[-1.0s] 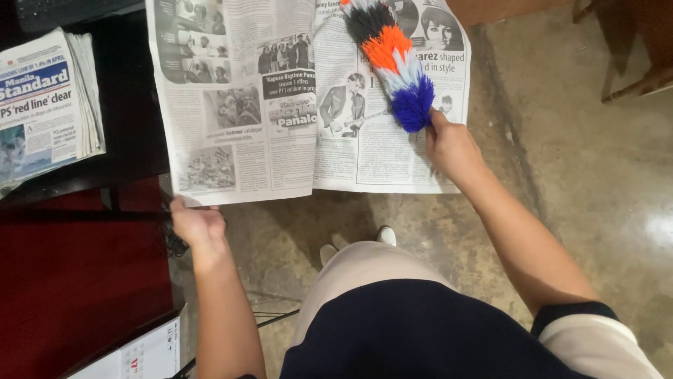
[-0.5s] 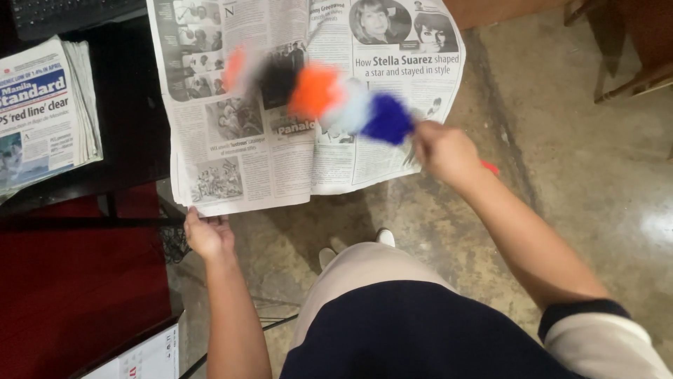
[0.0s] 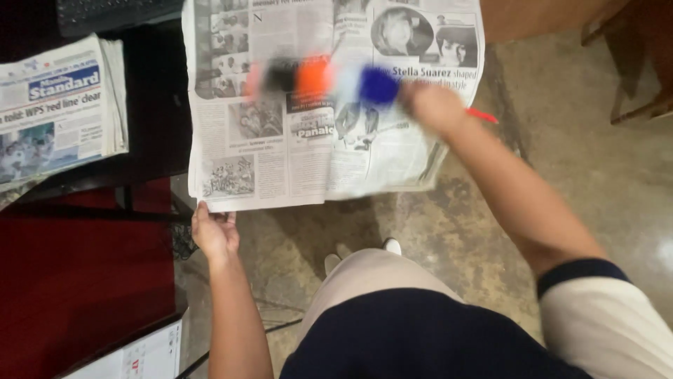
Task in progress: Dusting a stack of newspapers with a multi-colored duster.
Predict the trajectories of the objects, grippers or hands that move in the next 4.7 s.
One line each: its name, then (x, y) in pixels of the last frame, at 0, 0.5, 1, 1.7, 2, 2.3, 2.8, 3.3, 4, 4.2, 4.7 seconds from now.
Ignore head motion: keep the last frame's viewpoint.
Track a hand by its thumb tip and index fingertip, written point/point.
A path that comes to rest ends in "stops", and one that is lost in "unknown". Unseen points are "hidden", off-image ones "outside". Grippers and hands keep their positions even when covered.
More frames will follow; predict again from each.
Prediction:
multi-colored duster: (331, 79) (393, 8) (492, 56) (595, 44) (587, 44) (502, 53) (392, 70) (330, 99) (342, 71) (346, 77) (334, 61)
loose newspaper with photo pages: (331, 100) (336, 95) (332, 97) (338, 98) (324, 88) (228, 70) (235, 107) (220, 101) (231, 97) (231, 102) (240, 110)
left hand: (199, 206)/(203, 200) (201, 203)/(201, 206) (199, 197)/(189, 202) (406, 187)/(421, 163) (372, 146)/(377, 135) (220, 124)/(237, 122) (192, 187)/(206, 186) (153, 176)/(174, 170) (195, 200)/(197, 194) (168, 207)/(178, 211) (192, 218)/(201, 224)
right hand: (414, 104)/(409, 92) (418, 65)/(422, 72) (485, 120)/(492, 137) (496, 121)/(514, 130) (536, 109)/(505, 130) (455, 123)/(446, 150) (412, 140)/(416, 156) (389, 140)/(397, 155) (395, 132)/(397, 146) (391, 137)/(392, 150) (309, 127)/(308, 135)

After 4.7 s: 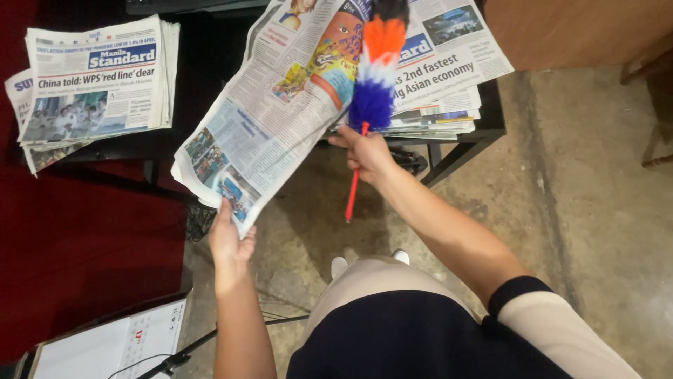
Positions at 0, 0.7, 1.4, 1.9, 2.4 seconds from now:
multi-colored duster: (379, 63) (493, 65) (437, 28) (457, 24) (586, 107)
loose newspaper with photo pages: (282, 100) (333, 101) (326, 110) (335, 86) (407, 52)
left hand: (221, 197)/(228, 204) (244, 203)/(252, 199) (247, 195)/(247, 193) (245, 148)/(243, 129) (395, 164)/(405, 109)
right hand: (345, 124)/(343, 132) (409, 112)/(417, 127) (454, 88)/(456, 92) (490, 88)/(493, 94) (574, 185)/(567, 193)

